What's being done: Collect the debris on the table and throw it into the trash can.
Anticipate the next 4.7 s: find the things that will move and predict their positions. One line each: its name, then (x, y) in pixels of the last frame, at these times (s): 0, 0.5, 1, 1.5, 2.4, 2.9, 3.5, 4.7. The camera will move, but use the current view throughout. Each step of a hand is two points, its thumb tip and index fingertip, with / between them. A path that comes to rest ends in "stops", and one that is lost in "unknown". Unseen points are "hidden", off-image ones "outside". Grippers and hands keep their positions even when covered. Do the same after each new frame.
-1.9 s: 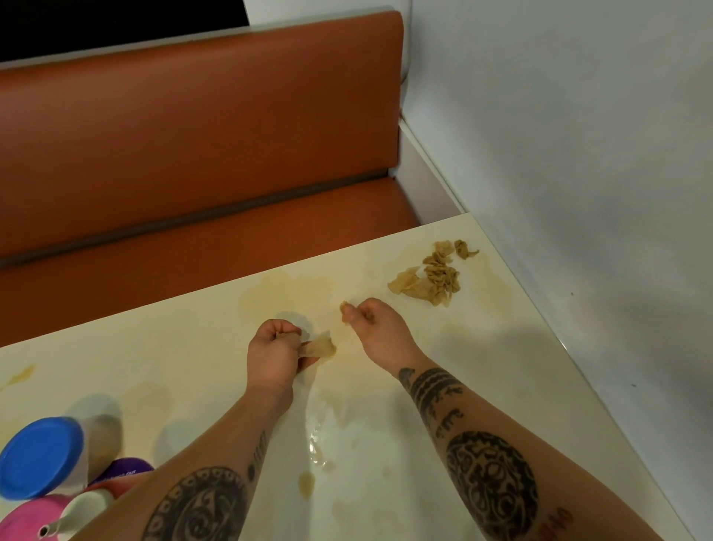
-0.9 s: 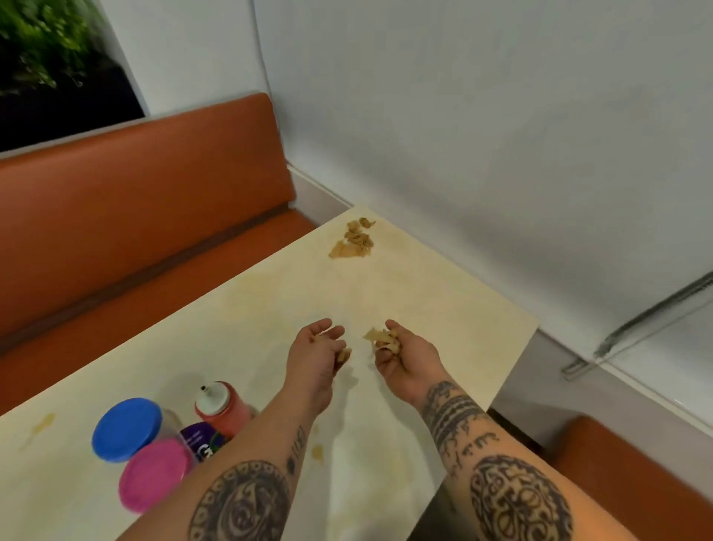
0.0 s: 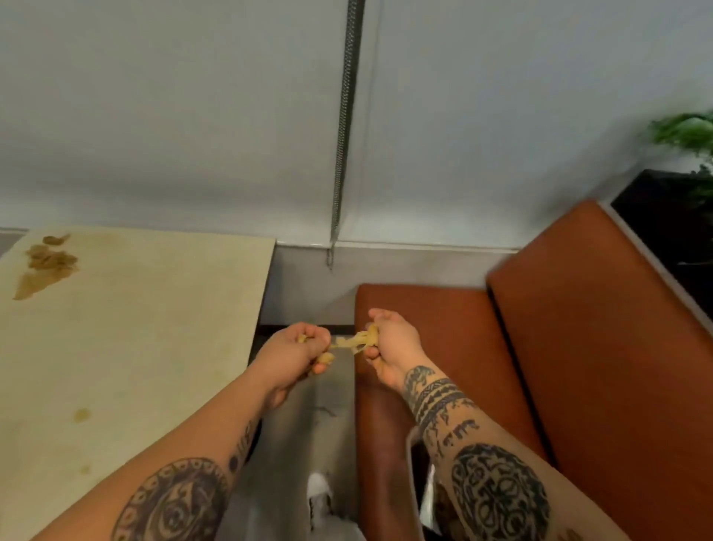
small wad of brown scraps: (352, 341) (487, 458) (478, 477) hidden hidden hidden hidden hidden
large clump of brown scraps: (42, 274) (42, 274) (42, 274) (42, 274) (42, 274) (37, 279) (101, 245) (56, 283)
left hand: (326, 338)/(329, 341) (483, 424)/(482, 432) (468, 427)/(473, 434) (292, 341)/(299, 343) (34, 311)/(45, 305) (10, 307)/(14, 302) (41, 272)/(37, 267) outside
right hand: (380, 317)/(369, 316) (504, 439)/(495, 436) (502, 444)/(493, 445) (344, 346)/(339, 351) (108, 268)/(103, 271) (47, 281)/(47, 282) (88, 218)/(80, 234) (48, 259)/(45, 271)

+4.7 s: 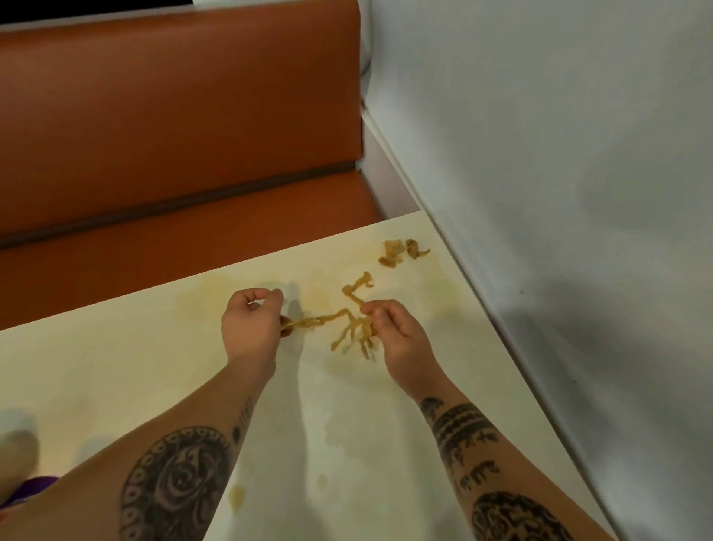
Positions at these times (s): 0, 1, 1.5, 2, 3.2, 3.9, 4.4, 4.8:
large clump of brown scraps: (359, 331) outside outside outside hidden hidden hidden hidden
left hand: (276, 293)/(270, 295) outside/(253, 480) outside outside outside (252, 431)/(270, 425) (324, 318)/(329, 305) (353, 322)/(347, 323)
right hand: (378, 311)/(362, 319) outside outside outside outside (327, 511)/(328, 488) (366, 310)/(377, 299) (381, 296)/(381, 295)

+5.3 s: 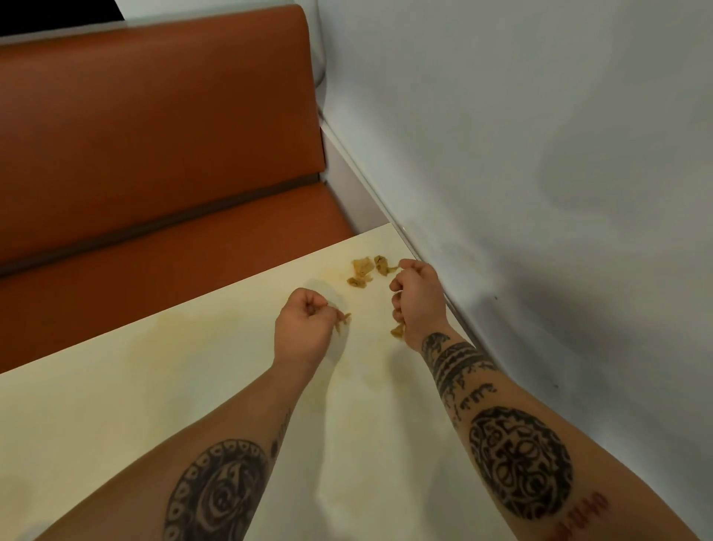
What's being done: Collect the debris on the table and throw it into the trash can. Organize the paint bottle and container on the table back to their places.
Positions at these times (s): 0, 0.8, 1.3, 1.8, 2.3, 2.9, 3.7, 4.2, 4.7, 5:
brown scrap bits and strips: (379, 269) (362, 275) (359, 289) (342, 372) outside outside outside outside hidden hidden
left hand: (327, 314)/(326, 311) (333, 293)/(333, 301) (312, 291)/(321, 291) (292, 343)/(307, 338) outside outside unknown
right hand: (404, 278)/(396, 269) (377, 246)/(375, 238) (354, 287)/(364, 286) (328, 385)/(342, 404) outside outside unknown

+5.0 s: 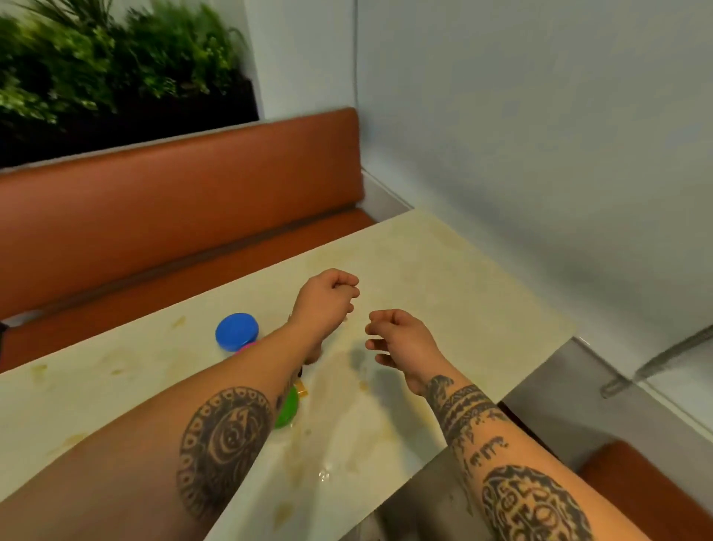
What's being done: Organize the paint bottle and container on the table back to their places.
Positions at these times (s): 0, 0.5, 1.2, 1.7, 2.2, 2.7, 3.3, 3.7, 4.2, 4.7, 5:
three-jar container with blue, pink and green lids: (247, 348) (247, 348) (252, 369) (167, 308) (197, 267) (229, 271) (240, 276) stops
red squeeze bottle: (303, 332) (303, 332) (303, 332) (303, 332) (303, 332) (303, 332) (303, 332) (303, 332) (303, 332) (295, 329) (274, 304)
left hand: (347, 288)/(361, 281) (228, 314)/(238, 307) (233, 338)/(219, 317) (127, 281)/(95, 274) (123, 287)/(110, 277) (175, 288)/(159, 288) (189, 293)/(176, 289) (188, 294)/(174, 292) (246, 320)/(241, 310) (300, 333)/(287, 307) (274, 307)/(262, 284)
right hand: (375, 326)/(369, 320) (287, 382)/(291, 380) (273, 405)/(288, 393) (211, 321)/(228, 313) (243, 245)/(245, 239) (266, 249)/(268, 239) (274, 253)/(276, 244) (275, 253)/(279, 245) (322, 315)/(304, 306) (294, 349)/(288, 317) (273, 320)/(269, 291)

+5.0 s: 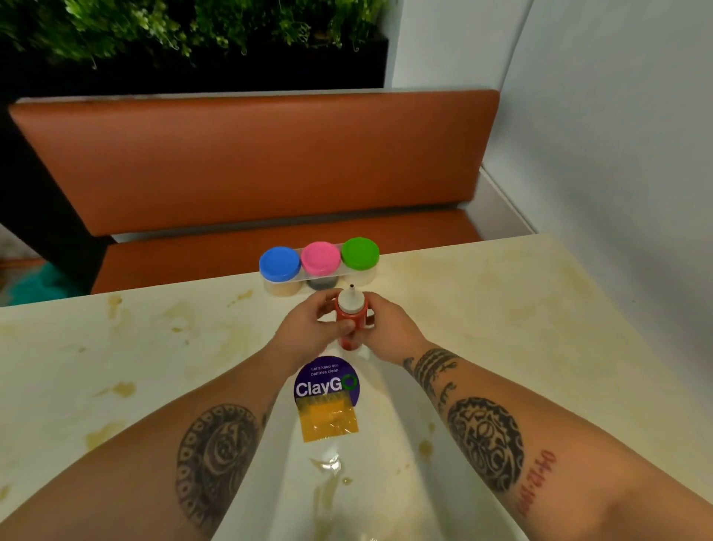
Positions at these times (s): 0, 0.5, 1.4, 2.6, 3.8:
red squeeze bottle: (351, 316) (336, 285) stops
left hand: (352, 323)/(345, 290) (336, 288)/(329, 258) (313, 291)/(302, 274) (45, 493)/(47, 440) (51, 487)/(51, 441)
right hand: (345, 336)/(350, 298) (330, 301)/(334, 272) (331, 309)/(346, 286) (158, 505)/(195, 418) (169, 499)/(194, 417)

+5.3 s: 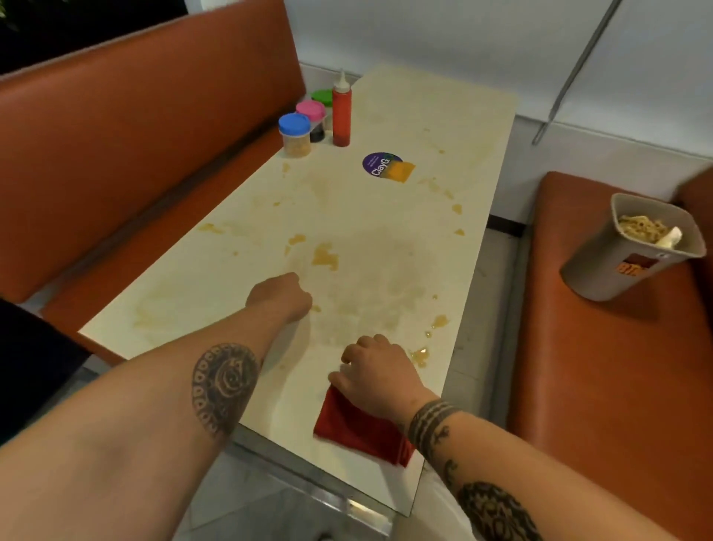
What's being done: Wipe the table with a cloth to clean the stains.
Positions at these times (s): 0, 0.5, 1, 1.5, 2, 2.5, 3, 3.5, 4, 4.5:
red cloth: (362, 426) (326, 413) (309, 323) (377, 335) (442, 390) (422, 374) (395, 412) (386, 426) (408, 411) (435, 373)
left hand: (300, 294)/(292, 281) (296, 315)/(307, 314) (311, 228)/(315, 228) (364, 258)/(369, 268) (405, 352)/(444, 328) (318, 377)/(322, 360) (322, 372)/(312, 340) (319, 375)/(314, 345) (318, 375)/(314, 346) (340, 382)/(314, 348)
right hand: (333, 369)/(346, 361) (325, 347)/(334, 346) (340, 248)/(343, 244) (408, 236)/(408, 240) (427, 298)/(410, 300) (377, 358)/(399, 327) (364, 397)/(372, 354) (358, 414)/(353, 374) (363, 405)/(357, 364) (392, 362)/(405, 326)

